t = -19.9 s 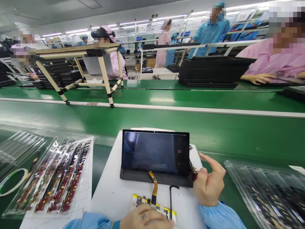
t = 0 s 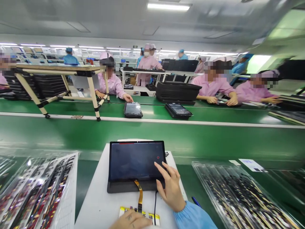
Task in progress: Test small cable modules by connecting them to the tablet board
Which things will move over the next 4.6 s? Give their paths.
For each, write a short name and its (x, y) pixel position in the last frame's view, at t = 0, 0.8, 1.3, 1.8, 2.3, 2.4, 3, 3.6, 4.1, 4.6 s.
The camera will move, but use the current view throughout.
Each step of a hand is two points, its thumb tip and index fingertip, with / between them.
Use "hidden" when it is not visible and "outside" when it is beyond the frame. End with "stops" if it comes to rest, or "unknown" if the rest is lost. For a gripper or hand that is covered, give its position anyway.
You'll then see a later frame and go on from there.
left hand: outside/(152, 219) outside/(151, 222) outside stops
right hand: (161, 176)/(160, 164) (161, 176)/(154, 167) (161, 178)/(154, 176) (158, 181)/(153, 181) (148, 189)/(143, 180) (148, 188)/(143, 179) (159, 183)/(152, 174) (161, 188)/(159, 172) (159, 193)/(153, 181) (161, 193)/(157, 181)

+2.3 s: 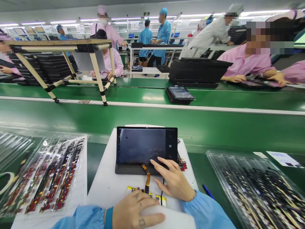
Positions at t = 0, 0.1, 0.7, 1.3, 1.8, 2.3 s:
right hand: (157, 175)/(152, 166) (157, 174)/(151, 165) (169, 170)/(162, 161) (170, 175)/(170, 160) (167, 178)/(162, 167) (170, 179)/(166, 168)

